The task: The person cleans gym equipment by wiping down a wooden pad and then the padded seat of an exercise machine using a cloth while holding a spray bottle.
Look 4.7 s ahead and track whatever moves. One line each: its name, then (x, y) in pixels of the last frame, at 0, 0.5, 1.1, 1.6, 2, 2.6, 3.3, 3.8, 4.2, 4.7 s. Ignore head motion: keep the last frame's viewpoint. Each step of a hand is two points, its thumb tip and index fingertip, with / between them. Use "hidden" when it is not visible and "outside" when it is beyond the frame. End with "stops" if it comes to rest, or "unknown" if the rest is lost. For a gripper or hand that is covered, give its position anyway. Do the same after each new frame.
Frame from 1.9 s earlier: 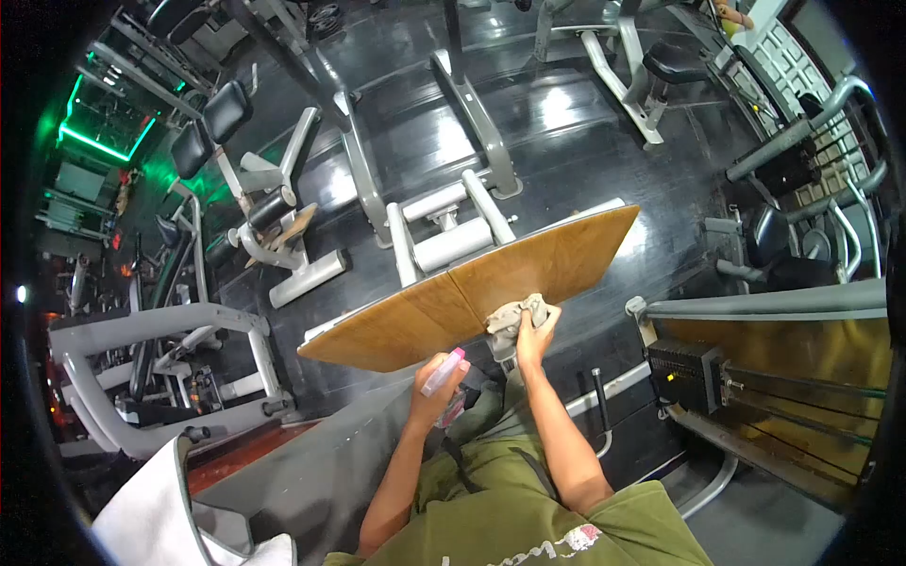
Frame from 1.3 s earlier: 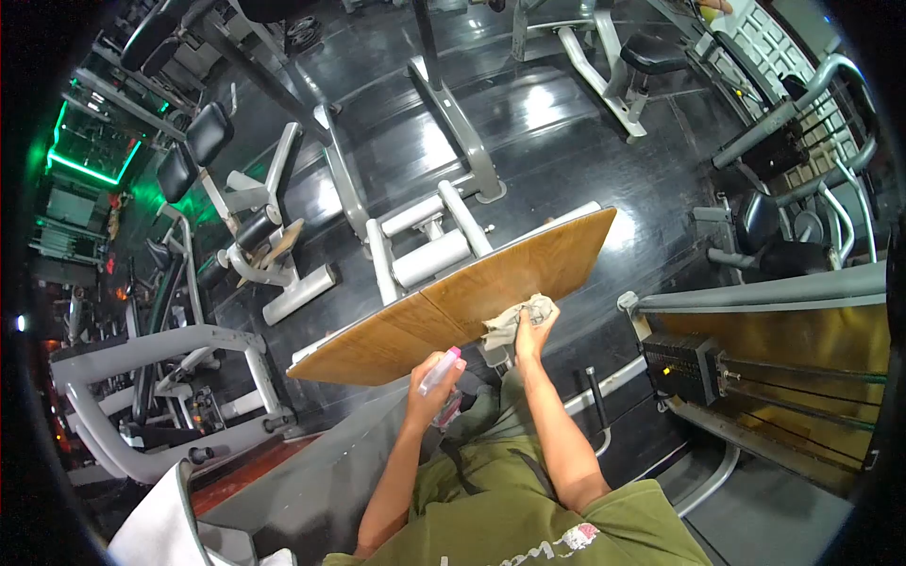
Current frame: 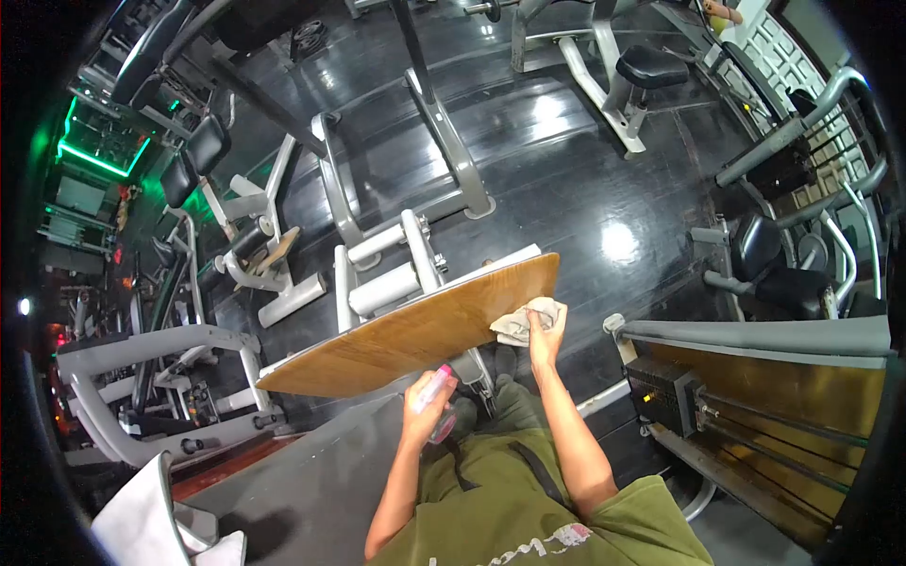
beige cleaning cloth: (522, 321) (534, 317) (534, 325) (488, 347) (512, 337) (477, 353) (419, 377) (419, 380) (402, 383) (388, 388)
clear spray bottle with pink nozzle: (439, 405) (439, 410) (451, 415) (429, 419) (384, 424) (367, 424) (354, 431) (343, 441) (346, 442) (343, 449)
left hand: (453, 381)/(452, 385) (451, 386)/(448, 390) (463, 393)/(459, 396) (440, 398)/(437, 400) (396, 405)/(396, 408) (381, 410)/(380, 411) (364, 417)/(364, 417) (350, 423)/(351, 429) (353, 424)/(355, 428) (347, 432)/(350, 433)
right hand: (531, 311)/(545, 303) (550, 306)/(558, 300) (549, 311)/(559, 307) (499, 337)/(507, 333) (520, 331)/(528, 328) (485, 347)/(495, 344) (428, 371)/(442, 366) (428, 371)/(437, 368) (411, 372)/(423, 371) (393, 378)/(408, 375)

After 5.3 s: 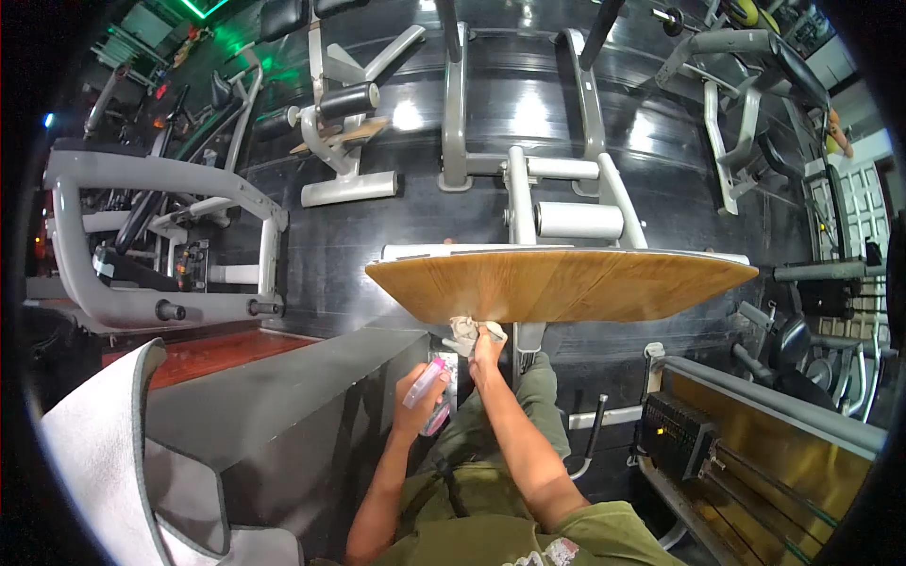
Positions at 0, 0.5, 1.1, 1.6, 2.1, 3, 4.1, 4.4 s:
beige cleaning cloth: (470, 335) (447, 335) (432, 333) (417, 334) (408, 329) (676, 371) (814, 394) (783, 469)
clear spray bottle with pink nozzle: (430, 398) (417, 399) (404, 402) (403, 400) (398, 394) (485, 373) (807, 366) (822, 429)
left hand: (445, 376)/(443, 380) (427, 378)/(430, 379) (412, 382)/(413, 385) (410, 380)/(412, 381) (404, 375)/(406, 377) (529, 373)/(525, 368) (822, 369)/(813, 368) (823, 444)/(817, 440)
right hand: (477, 324)/(488, 323) (458, 322)/(456, 316) (441, 318)/(432, 314) (424, 321)/(416, 318) (420, 321)/(407, 322) (707, 360)/(704, 323) (827, 385)/(825, 366) (790, 476)/(793, 461)

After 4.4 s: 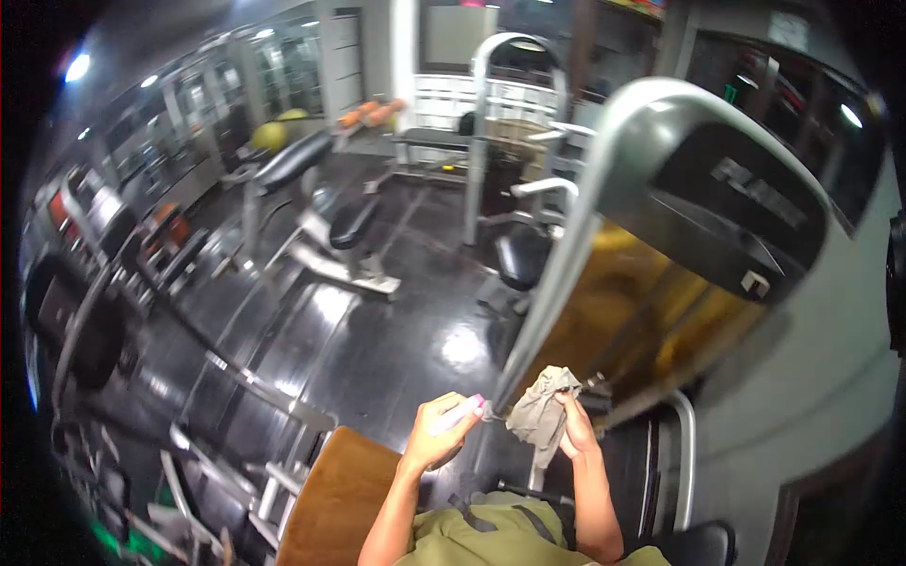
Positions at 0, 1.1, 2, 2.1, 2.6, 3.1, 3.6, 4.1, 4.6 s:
beige cleaning cloth: (542, 408) (687, 507) outside outside outside outside outside outside outside
clear spray bottle with pink nozzle: (454, 422) (646, 460) (726, 513) (725, 520) (734, 535) (727, 550) stops
left hand: (480, 412)/(475, 417) (666, 467)/(656, 466) (741, 526)/(732, 523) (739, 533)/(734, 530) (749, 553)/(741, 555) outside stops
right hand: (557, 395)/(543, 387) (702, 501)/(704, 489) outside outside outside outside outside outside outside

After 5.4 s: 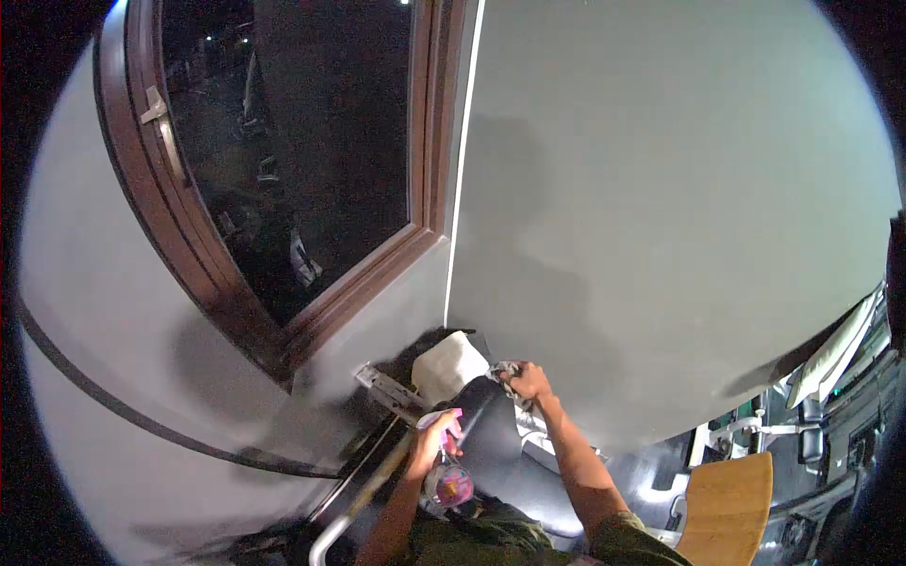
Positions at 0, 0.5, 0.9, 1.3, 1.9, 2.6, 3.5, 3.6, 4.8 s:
beige cleaning cloth: (507, 376) (500, 380) (477, 396) (464, 417) (457, 412) (422, 474) (438, 479) (430, 481) (460, 459)
clear spray bottle with pink nozzle: (449, 467) (446, 467) (437, 479) (406, 489) (394, 500) (384, 511) (380, 515) (384, 513) (424, 492)
left hand: (454, 412)/(458, 426) (452, 414)/(458, 424) (424, 426)/(436, 425) (406, 442)/(417, 441) (399, 460)/(407, 454) (386, 474)/(392, 467) (381, 477)/(386, 470) (388, 475)/(392, 466) (430, 455)/(434, 451)
right hand: (499, 374)/(508, 365) (494, 381)/(505, 371) (472, 406)/(476, 387) (462, 427)/(463, 407) (453, 426)/(463, 407) (438, 484)/(427, 469) (454, 485)/(431, 473) (449, 492)/(422, 472) (460, 463)/(467, 448)

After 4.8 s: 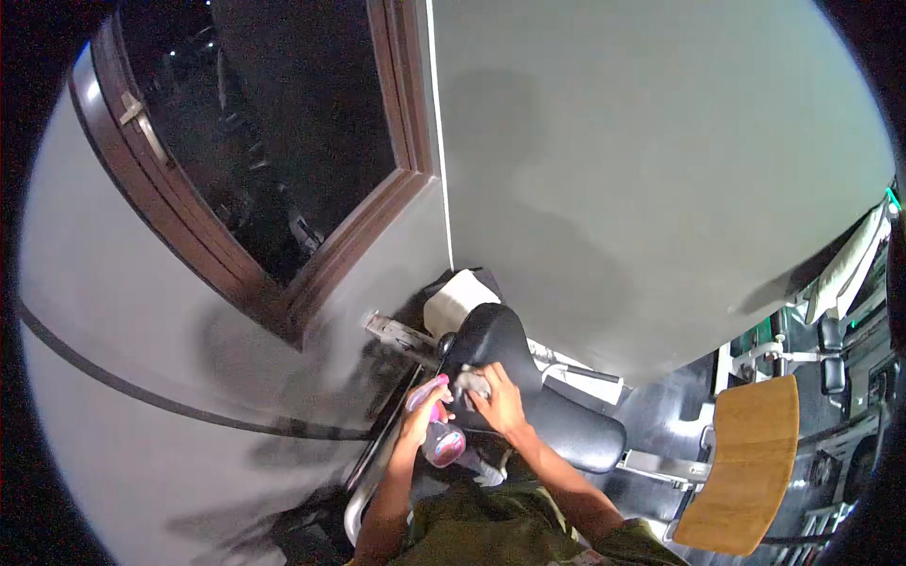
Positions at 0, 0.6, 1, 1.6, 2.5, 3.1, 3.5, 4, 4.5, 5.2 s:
beige cleaning cloth: (471, 386) (500, 381) (497, 362) (514, 355) (519, 314) (515, 303) (526, 311) (529, 323) (523, 332) (510, 361)
clear spray bottle with pink nozzle: (440, 429) (464, 415) (469, 403) (476, 379) (490, 359) (491, 355) (496, 348) (497, 351) (483, 366) (460, 410)
left hand: (441, 387)/(446, 383) (456, 361)/(465, 360) (462, 349)/(469, 348) (483, 318)/(490, 324) (501, 302)/(506, 311) (500, 303)/(506, 310) (499, 303)/(504, 310) (497, 299)/(505, 309) (493, 306)/(500, 313) (471, 354)/(477, 365)
right hand: (472, 392)/(477, 374) (498, 384)/(505, 371) (496, 363)/(501, 350) (513, 352)/(517, 346) (514, 306)/(519, 303) (504, 296)/(514, 305) (514, 306)/(518, 311) (524, 321)/(529, 319) (519, 326)/(523, 322) (510, 347)/(515, 346)

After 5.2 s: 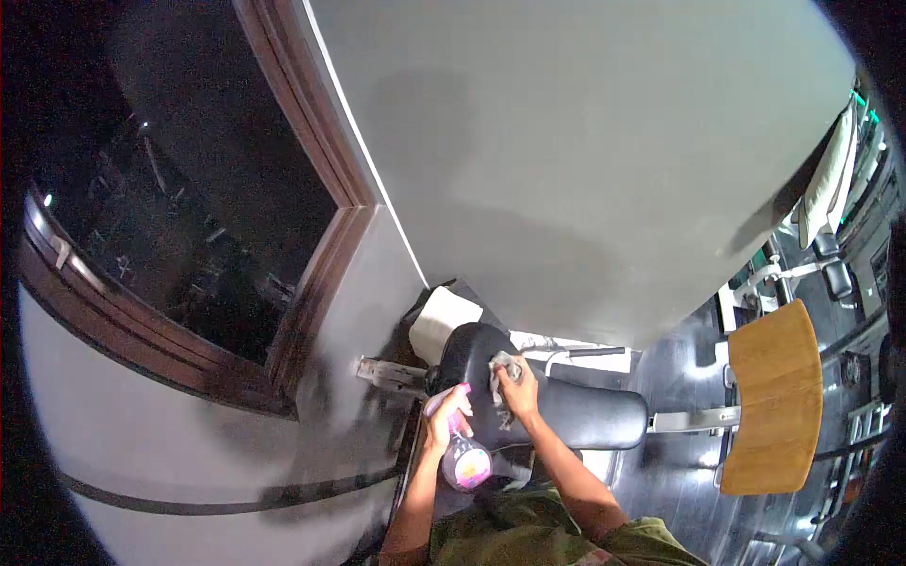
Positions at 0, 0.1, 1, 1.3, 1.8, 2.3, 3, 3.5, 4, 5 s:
beige cleaning cloth: (501, 379) (513, 380) (499, 381) (503, 377) (506, 386) (504, 395) (501, 422) (499, 431) (501, 433) (501, 445)
clear spray bottle with pink nozzle: (462, 447) (459, 449) (458, 448) (460, 447) (461, 448) (456, 453) (453, 454) (449, 453) (439, 453) (437, 454)
right hand: (497, 366)/(503, 363) (508, 369)/(519, 364) (495, 378)/(501, 371) (498, 373)/(506, 366) (503, 382)/(508, 374) (503, 391)/(505, 383) (499, 418)/(503, 410) (497, 426)/(501, 419) (500, 428)/(503, 423) (498, 442)/(503, 439)

